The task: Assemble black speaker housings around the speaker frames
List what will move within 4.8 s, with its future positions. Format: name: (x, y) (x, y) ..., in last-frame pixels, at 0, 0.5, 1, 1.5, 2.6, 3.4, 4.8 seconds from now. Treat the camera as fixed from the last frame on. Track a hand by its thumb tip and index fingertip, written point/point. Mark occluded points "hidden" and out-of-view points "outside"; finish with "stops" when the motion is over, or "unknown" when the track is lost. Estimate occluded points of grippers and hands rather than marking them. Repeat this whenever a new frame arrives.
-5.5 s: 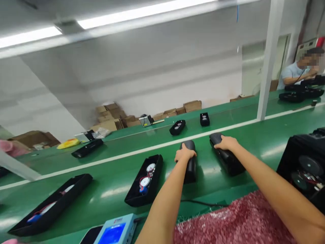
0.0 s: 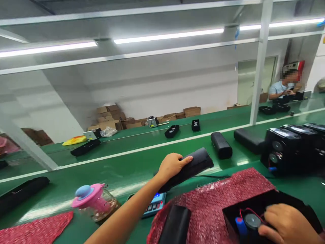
black patterned housing cover: (175, 225) (175, 225) (175, 225) (175, 225) (175, 225) outside outside
black speaker frame with drivers: (187, 169) (237, 215) (236, 210) (231, 200) outside outside hidden
left hand: (191, 157)/(181, 169) (245, 202)/(231, 203) (251, 195)/(237, 205) (250, 188)/(237, 197) (231, 223)/(223, 224) (171, 241)/(172, 219) outside/(210, 215)

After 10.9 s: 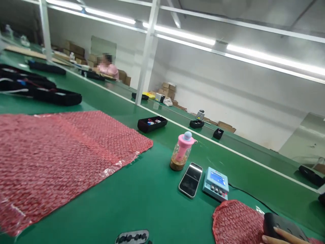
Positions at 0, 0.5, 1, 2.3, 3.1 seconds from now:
black patterned housing cover: hidden outside outside (250, 241) outside

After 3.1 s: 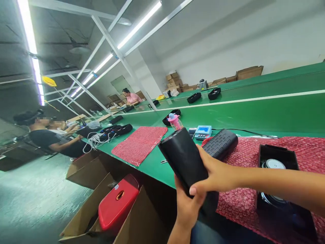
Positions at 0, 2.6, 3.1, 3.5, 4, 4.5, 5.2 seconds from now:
black speaker frame with drivers: (282, 186) (282, 186) (282, 186) (282, 186) (282, 186) (268, 188) (275, 194)
black patterned housing cover: (187, 169) hidden (173, 161) (178, 162) (177, 168) stops
black patterned housing cover: (189, 168) (277, 157) (284, 150) (289, 146) (307, 141) (282, 181) (276, 180)
right hand: (190, 186)/(188, 145) (298, 146)/(257, 149) unknown

